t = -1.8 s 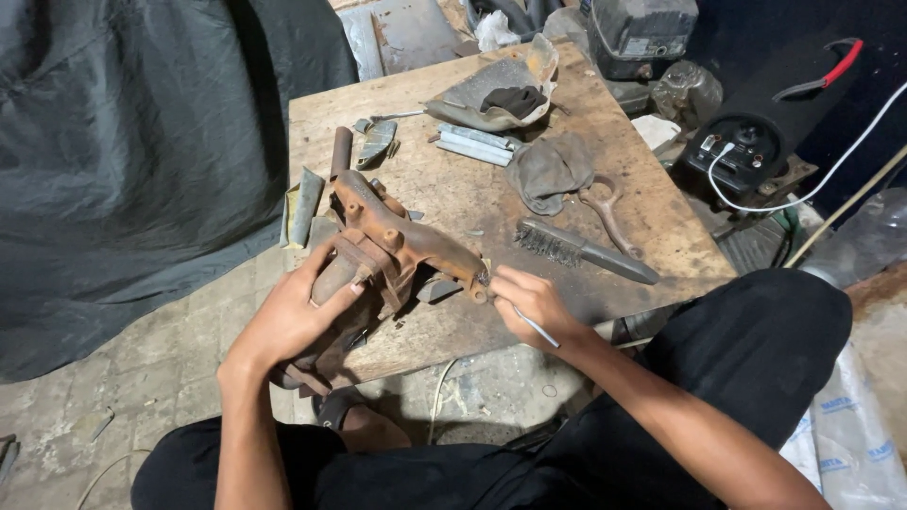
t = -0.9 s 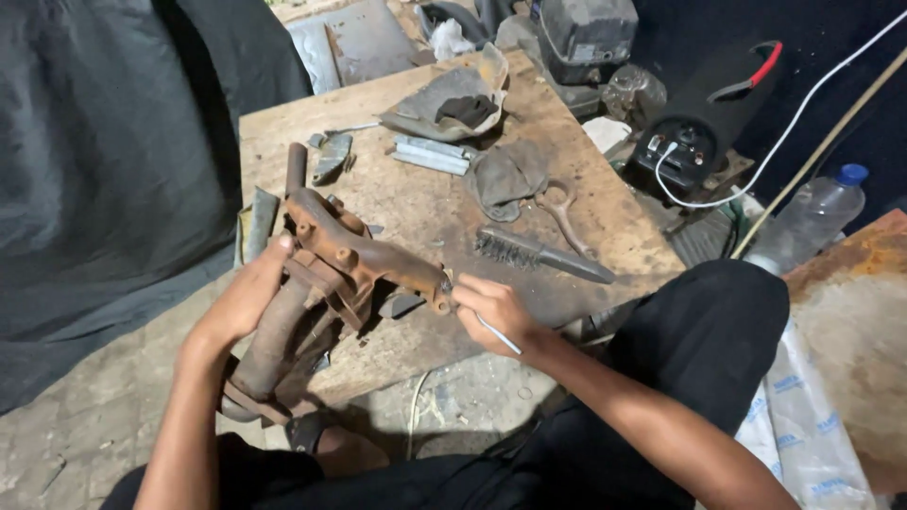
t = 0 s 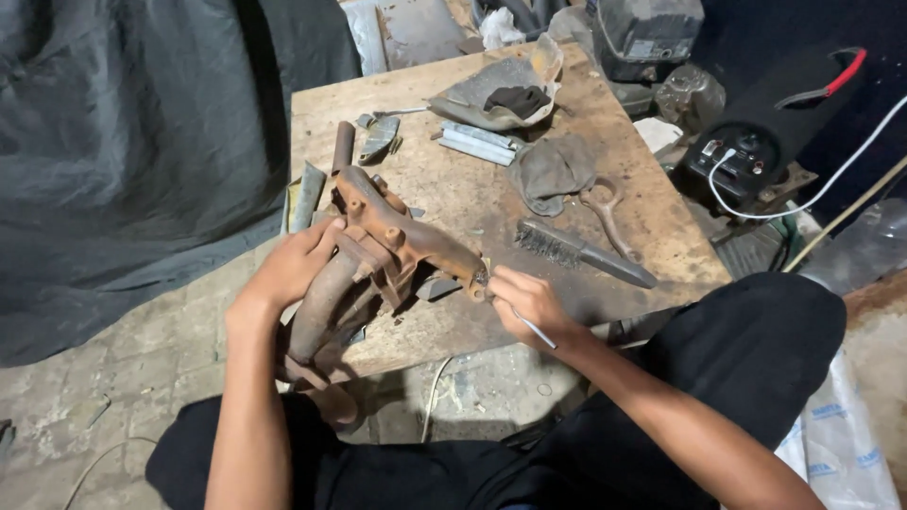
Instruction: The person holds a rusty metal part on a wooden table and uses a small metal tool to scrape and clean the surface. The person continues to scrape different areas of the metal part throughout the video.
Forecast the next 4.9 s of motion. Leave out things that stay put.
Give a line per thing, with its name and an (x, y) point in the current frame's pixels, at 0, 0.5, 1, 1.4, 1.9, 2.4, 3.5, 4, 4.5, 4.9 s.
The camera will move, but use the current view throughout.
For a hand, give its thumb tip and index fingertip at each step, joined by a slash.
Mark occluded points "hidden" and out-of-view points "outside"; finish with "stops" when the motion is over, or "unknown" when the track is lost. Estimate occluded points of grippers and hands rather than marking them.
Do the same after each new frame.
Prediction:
left hand: (336, 225)/(337, 224) (325, 219)/(336, 238) (336, 220)/(336, 232) (334, 218)/(331, 238) (330, 219)/(329, 239) (336, 218)/(330, 241) (335, 221)/(327, 244) stops

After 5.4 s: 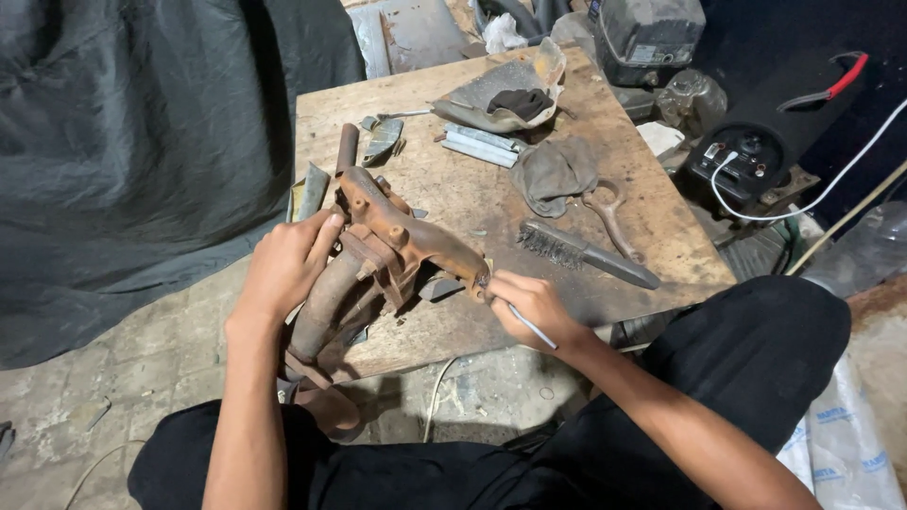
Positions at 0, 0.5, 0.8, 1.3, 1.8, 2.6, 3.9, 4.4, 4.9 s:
small thin metal scraping tool: (520, 317) (519, 318) (518, 320) (520, 323) (522, 321) (525, 321) (538, 299) (516, 320) (516, 320)
right hand: (495, 292)/(490, 311) (495, 296)/(491, 308) (493, 297)/(487, 309) (494, 300)/(477, 301) (496, 294)/(485, 297) (499, 296)/(494, 308) (512, 268)/(502, 264) (494, 293)/(490, 284) (496, 293)/(489, 288)

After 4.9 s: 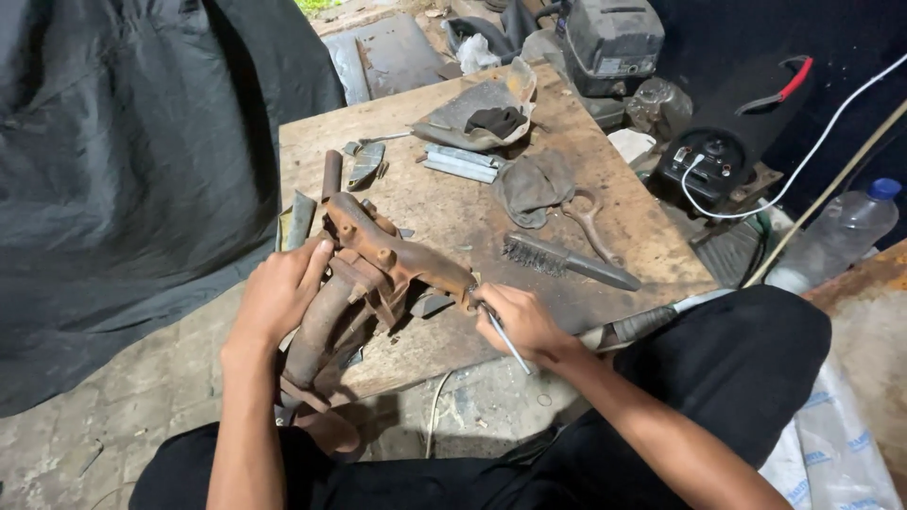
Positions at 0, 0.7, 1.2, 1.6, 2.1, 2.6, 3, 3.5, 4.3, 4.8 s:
small thin metal scraping tool: (500, 333) (505, 331) (508, 329) (514, 324) (511, 333) (511, 330) (510, 332) (511, 330) (510, 332) (517, 315)
right hand: (480, 308)/(473, 304) (481, 316)/(474, 319) (489, 315)/(482, 306) (496, 307)/(485, 319) (494, 308)/(483, 324) (492, 303)/(481, 316) (494, 308)/(479, 318) (493, 310)/(480, 319) (490, 306)/(475, 315) (498, 290)/(490, 308)

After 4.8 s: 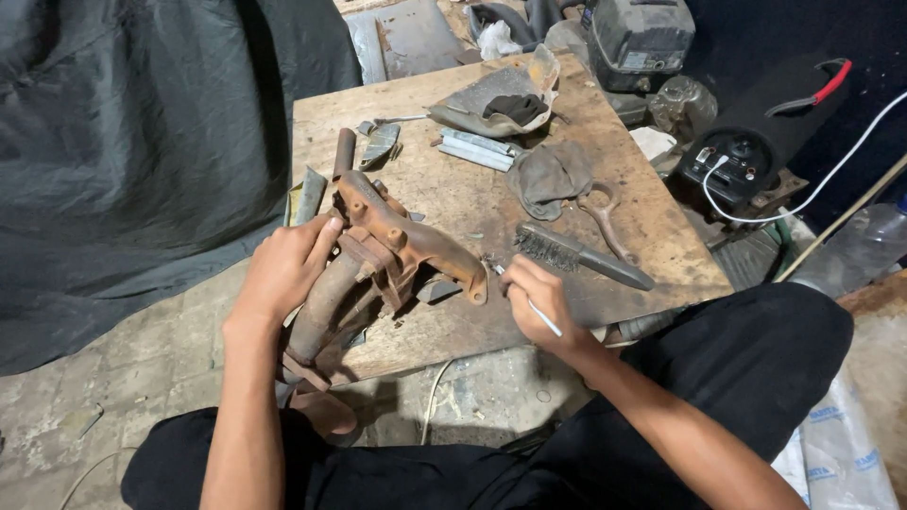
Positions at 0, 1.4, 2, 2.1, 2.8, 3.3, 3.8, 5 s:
small thin metal scraping tool: (530, 303) (519, 321) stops
right hand: (513, 277)/(503, 294) (500, 302)/(490, 313) (505, 293)/(491, 305) (506, 291)/(498, 309) (501, 298)/(486, 306) (501, 300)/(486, 308) (504, 294)/(495, 309) (505, 295)/(500, 315)

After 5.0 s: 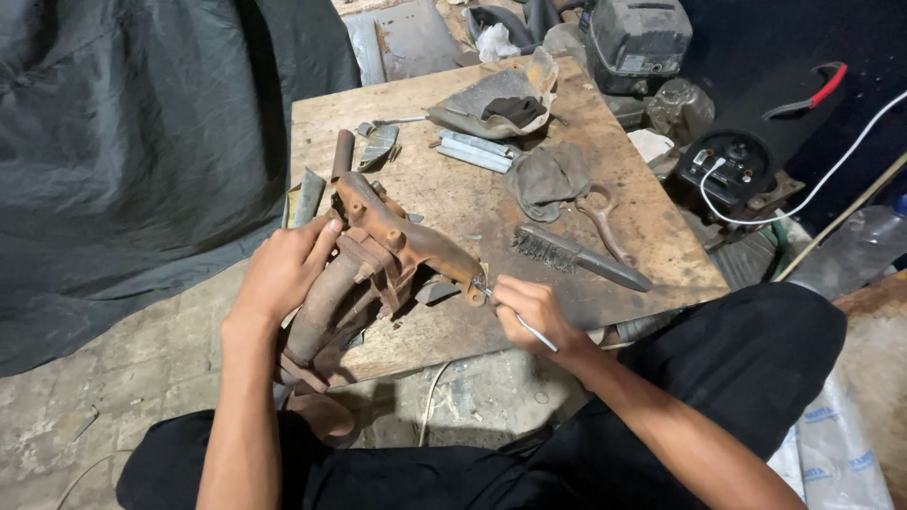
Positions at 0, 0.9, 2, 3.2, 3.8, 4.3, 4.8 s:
right hand: (505, 295)/(500, 316) (501, 296)/(497, 314) (498, 300)/(488, 310) (498, 300)/(493, 311) (500, 303)/(488, 311) (504, 297)/(491, 309) (500, 299)/(482, 303)

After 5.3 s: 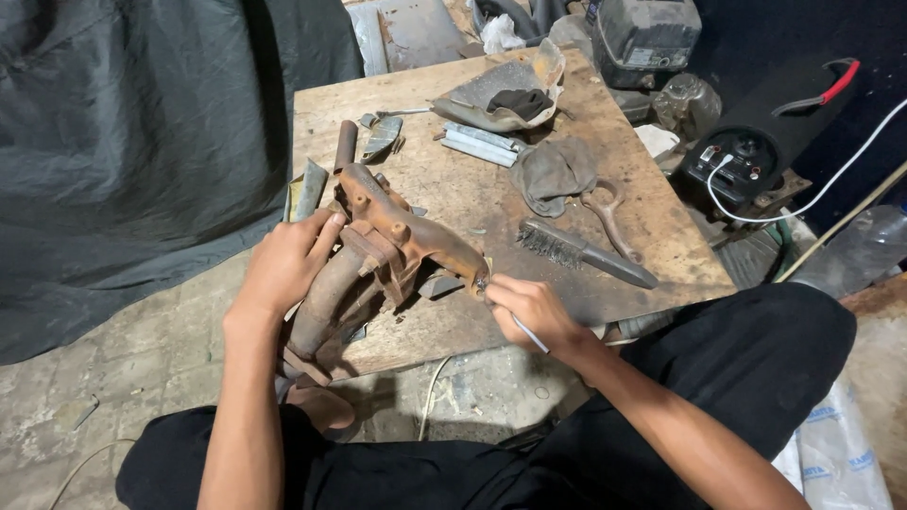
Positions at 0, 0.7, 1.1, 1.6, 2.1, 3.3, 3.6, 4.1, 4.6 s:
right hand: (500, 299)/(483, 302) (504, 295)/(493, 306) (505, 294)/(501, 311) (504, 297)/(493, 308) (507, 293)/(496, 305) (509, 292)/(502, 308) (502, 298)/(492, 306) (506, 297)/(487, 300) (502, 300)/(491, 307)

